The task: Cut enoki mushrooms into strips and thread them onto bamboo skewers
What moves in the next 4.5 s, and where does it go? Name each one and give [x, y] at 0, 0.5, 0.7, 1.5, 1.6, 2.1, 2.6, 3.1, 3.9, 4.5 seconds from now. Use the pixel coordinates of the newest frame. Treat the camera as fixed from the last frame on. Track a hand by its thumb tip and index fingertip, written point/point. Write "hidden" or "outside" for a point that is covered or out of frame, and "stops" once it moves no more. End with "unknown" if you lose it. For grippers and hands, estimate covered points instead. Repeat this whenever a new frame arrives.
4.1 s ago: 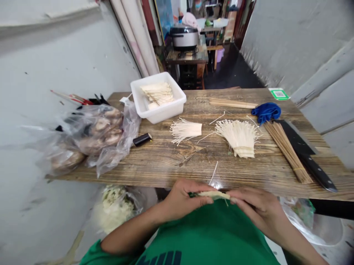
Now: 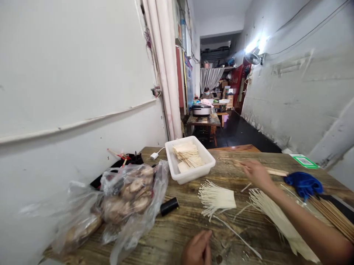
enoki mushroom strip: [277, 213] [277, 213] [277, 213] [277, 213] [277, 213] [279, 210] [272, 202] [254, 205] [230, 219] [232, 223]
bamboo skewer: hidden hidden hidden hidden hidden [291, 229] [304, 194] [272, 188] [349, 247] outside
left hand: [205, 244]/[211, 233] [218, 252]/[218, 239] [243, 262]/[246, 248] [283, 235]/[312, 230] [286, 238]/[310, 231] [294, 231]/[297, 226] [289, 201]/[288, 193] [284, 204]/[272, 191] [249, 211]/[248, 207] [253, 215]/[252, 211]
right hand: [241, 165]/[239, 165] outside outside outside/[342, 231] [335, 249]/[326, 239] [320, 242]/[307, 227] [303, 197]/[297, 198] [281, 197]/[276, 198] [342, 248]/[307, 225] [353, 254]/[311, 230]

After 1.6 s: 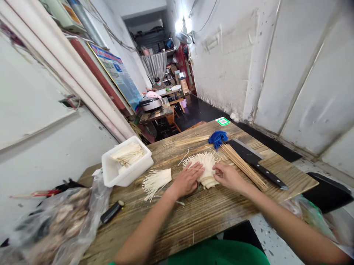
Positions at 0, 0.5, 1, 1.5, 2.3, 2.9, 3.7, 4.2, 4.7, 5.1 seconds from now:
enoki mushroom strip: [205, 165] [204, 164] [196, 162] [179, 171] [160, 191] [161, 193] [160, 192] [164, 193] [169, 193] [175, 195]
bamboo skewer: hidden [197, 174] [196, 148] [165, 156] [197, 171] [196, 173] [201, 171] [202, 173] [204, 175] [208, 177]
left hand: [196, 181]/[206, 170] [197, 175]/[202, 170] [188, 158]/[190, 152] [173, 163]/[173, 157] [145, 181]/[153, 178] [145, 183]/[153, 179] [149, 184]/[155, 181] [154, 184]/[158, 182] [160, 185]/[165, 185] [165, 186]/[171, 182]
right hand: [216, 173]/[214, 170] [210, 173]/[206, 168] [193, 151]/[195, 153] [170, 160]/[170, 161] [197, 173]/[180, 170] [196, 174]/[180, 172] [199, 173]/[182, 173] [199, 174]/[184, 174] [199, 176]/[186, 176] [194, 180]/[184, 178]

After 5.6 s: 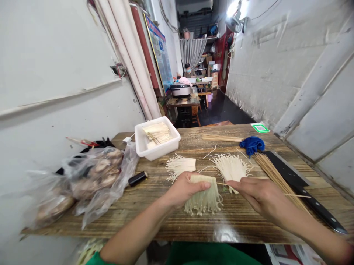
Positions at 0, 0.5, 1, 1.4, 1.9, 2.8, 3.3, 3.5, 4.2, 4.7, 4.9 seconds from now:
enoki mushroom strip: [203, 194] [205, 194] [210, 184] [211, 192] [212, 195] [212, 194] [219, 200] [220, 201] [216, 206] [207, 171] [201, 168]
bamboo skewer: [262, 191] [254, 188] [249, 186] [246, 192] [243, 192] [239, 188] hidden hidden hidden [236, 195] [222, 203]
left hand: [212, 185]/[212, 184] [215, 186]/[215, 185] [212, 185]/[212, 174] [210, 190]/[214, 185] [214, 193]/[217, 190] [215, 190]/[219, 185] [217, 200]/[219, 189] [215, 201]/[221, 196] [217, 199]/[224, 198] [192, 181]/[192, 168] [190, 180]/[192, 167]
right hand: [239, 188]/[226, 184] [236, 186]/[222, 184] [236, 185]/[223, 182] [243, 194]/[226, 191] [240, 195]/[225, 192] [237, 191]/[226, 188] [241, 200]/[225, 192] [246, 204]/[225, 195] [234, 200]/[231, 206] [225, 191]/[220, 180] [211, 197]/[206, 184]

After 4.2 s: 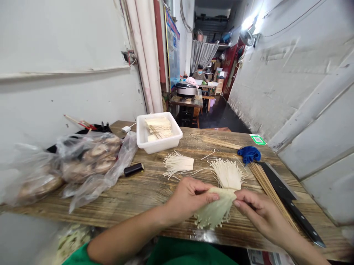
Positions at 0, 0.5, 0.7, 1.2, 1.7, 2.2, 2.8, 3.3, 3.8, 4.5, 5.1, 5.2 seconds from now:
enoki mushroom strip: [217, 205] [211, 172] [205, 168] [209, 174] [201, 176] [207, 179] [207, 174] [194, 143] [159, 119] [172, 119] [162, 111] [159, 111]
bamboo skewer: hidden [237, 198] [221, 203] [207, 198] [196, 194] hidden hidden [205, 150] [169, 120] [182, 120] hidden hidden
left hand: [221, 198]/[226, 198] [196, 179]/[195, 166] [194, 177]/[196, 165] [204, 177]/[199, 164] [195, 168]/[196, 167] [199, 170]/[198, 170] [195, 178]/[196, 172] [140, 193]/[145, 191] [139, 190]/[145, 187] [155, 135]/[161, 136] [151, 137]/[159, 136] [150, 136]/[158, 134]
right hand: [234, 202]/[231, 207] [225, 193]/[224, 181] [209, 197]/[208, 184] [205, 200]/[202, 184] [200, 205]/[192, 192] [199, 204]/[191, 195] [218, 191]/[211, 184] [205, 153]/[203, 154] [167, 120]/[169, 124] [181, 119]/[181, 124] [166, 113]/[166, 117] [162, 114]/[163, 118]

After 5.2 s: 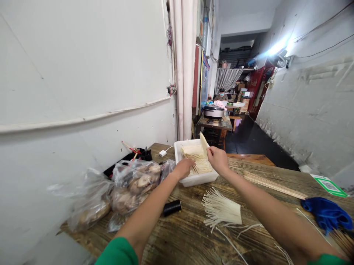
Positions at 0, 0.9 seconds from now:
enoki mushroom strip: [204, 146] [191, 140]
right hand: [207, 150]/[207, 153] [194, 140]/[197, 143]

